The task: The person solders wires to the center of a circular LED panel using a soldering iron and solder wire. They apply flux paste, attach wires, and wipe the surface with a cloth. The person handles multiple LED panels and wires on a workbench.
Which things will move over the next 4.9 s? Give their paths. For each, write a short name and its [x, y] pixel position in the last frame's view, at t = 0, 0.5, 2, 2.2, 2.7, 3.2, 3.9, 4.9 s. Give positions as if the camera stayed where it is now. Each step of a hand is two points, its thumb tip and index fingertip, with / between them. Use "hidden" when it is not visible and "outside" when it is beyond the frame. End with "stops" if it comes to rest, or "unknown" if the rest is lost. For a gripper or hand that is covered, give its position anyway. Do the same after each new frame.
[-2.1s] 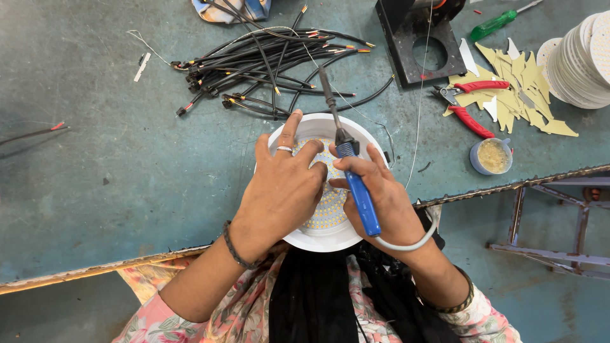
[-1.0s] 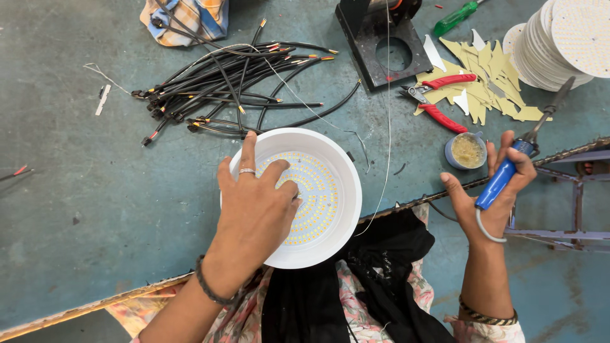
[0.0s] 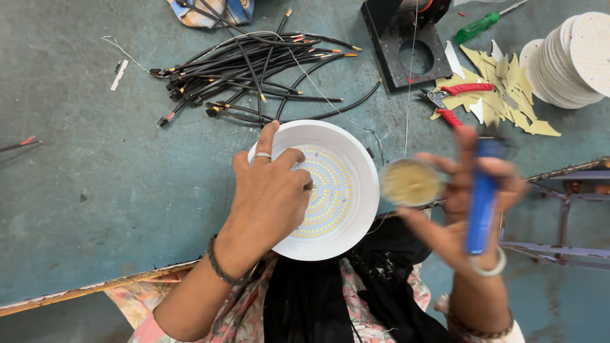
blue soldering iron: [487, 171] [374, 155] [537, 176] [539, 181] [523, 184] [518, 179] [516, 175] [454, 218]
small blue cup of flux paste: [411, 184] [340, 188] [466, 169] [482, 165] [477, 161] [474, 160] stops
right hand: [403, 214]/[478, 172] [341, 213]/[362, 163] [444, 188]/[521, 176] [459, 183]/[535, 174] [457, 180]/[524, 169] [451, 177]/[517, 166] [449, 178]/[516, 163] [440, 214]/[467, 201]

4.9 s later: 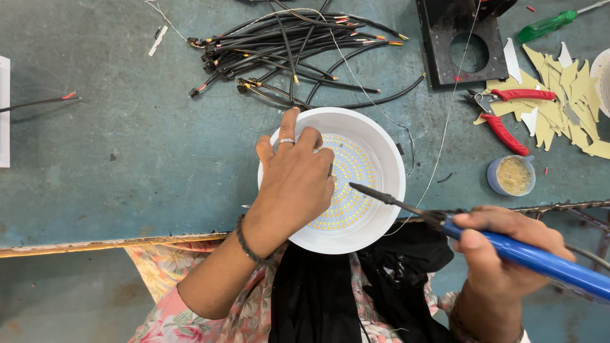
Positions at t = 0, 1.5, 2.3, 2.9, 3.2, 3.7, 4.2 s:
blue soldering iron: [481, 236] [454, 204] [522, 210] [547, 217] [521, 209] [551, 222] [459, 217]
round white LED light housing: [333, 180] [333, 180] [332, 182] [320, 185] [318, 186] [321, 185] [329, 183]
right hand: [466, 230]/[499, 220] [430, 194]/[430, 188] [545, 203]/[546, 206] [546, 207]/[541, 208] [512, 194]/[512, 193] [548, 207]/[546, 209] [441, 205]/[442, 200]

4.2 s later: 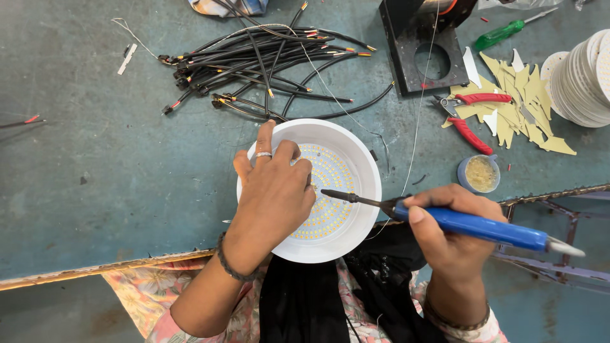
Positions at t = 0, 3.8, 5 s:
blue soldering iron: [434, 216] hidden [529, 21]
round white LED light housing: hidden outside [208, 171]
left hand: [305, 187]/[304, 178] outside [198, 241]/[156, 212]
right hand: [416, 206]/[417, 201] [453, 179]/[458, 179] outside

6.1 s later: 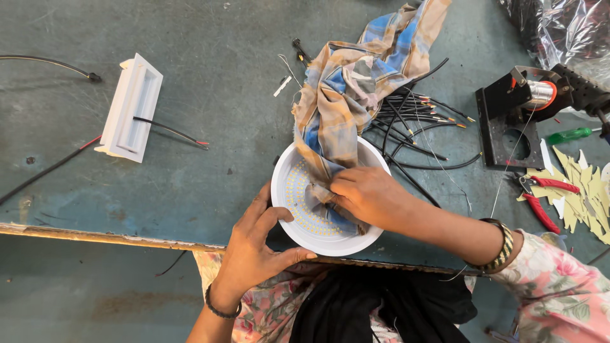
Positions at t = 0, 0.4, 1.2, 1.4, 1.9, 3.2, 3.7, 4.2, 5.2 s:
blue and tan plaid cloth: [353, 95] [352, 99] [363, 85] [379, 85] [356, 99] [363, 99] [363, 99] [363, 98] [399, 87]
left hand: [314, 256]/[287, 218] [314, 257]/[289, 222] [315, 258]/[288, 223] [315, 256]/[288, 222] [315, 258]/[288, 222] [316, 256]/[287, 221] [315, 254]/[291, 218] [318, 196]/[322, 183] [330, 194]/[327, 190]
right hand: [334, 203]/[342, 197] [339, 197]/[347, 192] [357, 173]/[358, 169] [376, 158]/[379, 141] [347, 197]/[341, 186] [327, 207]/[334, 180] [337, 200]/[333, 190] [340, 200]/[335, 185] unknown

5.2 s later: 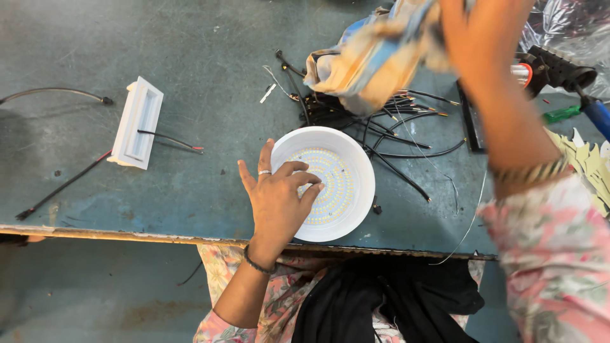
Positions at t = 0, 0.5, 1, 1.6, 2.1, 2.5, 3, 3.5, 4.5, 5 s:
round white LED light housing: [318, 184] [317, 185] [313, 179] [312, 190] [309, 201] [310, 198] [314, 198] [316, 198] [300, 202] [268, 213]
blue and tan plaid cloth: [362, 79] [376, 70] stops
left hand: [318, 188]/[315, 184] [311, 172]/[303, 174] [301, 172]/[300, 169] [305, 193]/[305, 189] [305, 202]/[304, 199] [310, 204]/[307, 199] [311, 203]/[310, 196] [310, 200]/[307, 196] [293, 202]/[294, 196] [271, 214]/[265, 214]

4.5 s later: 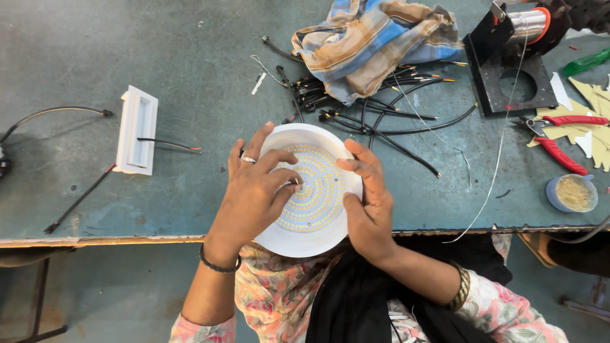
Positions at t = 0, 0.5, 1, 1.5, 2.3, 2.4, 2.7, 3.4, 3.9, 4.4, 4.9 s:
round white LED light housing: [302, 190] [272, 204] [277, 215] [276, 235] [308, 213] [308, 213] [311, 209] [314, 192] [315, 193] [312, 188] [329, 175]
left hand: [295, 191]/[295, 185] [275, 205]/[269, 205] [275, 209]/[267, 209] [275, 222]/[266, 232] [304, 203]/[295, 204] [304, 203]/[296, 204] [305, 201]/[299, 201] [311, 196]/[303, 190] [312, 196]/[305, 190] [312, 194]/[303, 187] [319, 176]/[312, 167]
right hand: [350, 195]/[340, 164] [335, 162]/[324, 152] [300, 200]/[291, 194] [298, 207]/[299, 203] [340, 179]/[341, 172] [339, 180]/[340, 172] [343, 170]/[341, 165] [338, 167]/[326, 162] [337, 168]/[323, 160] [348, 183]/[338, 169] [385, 209]/[391, 199]

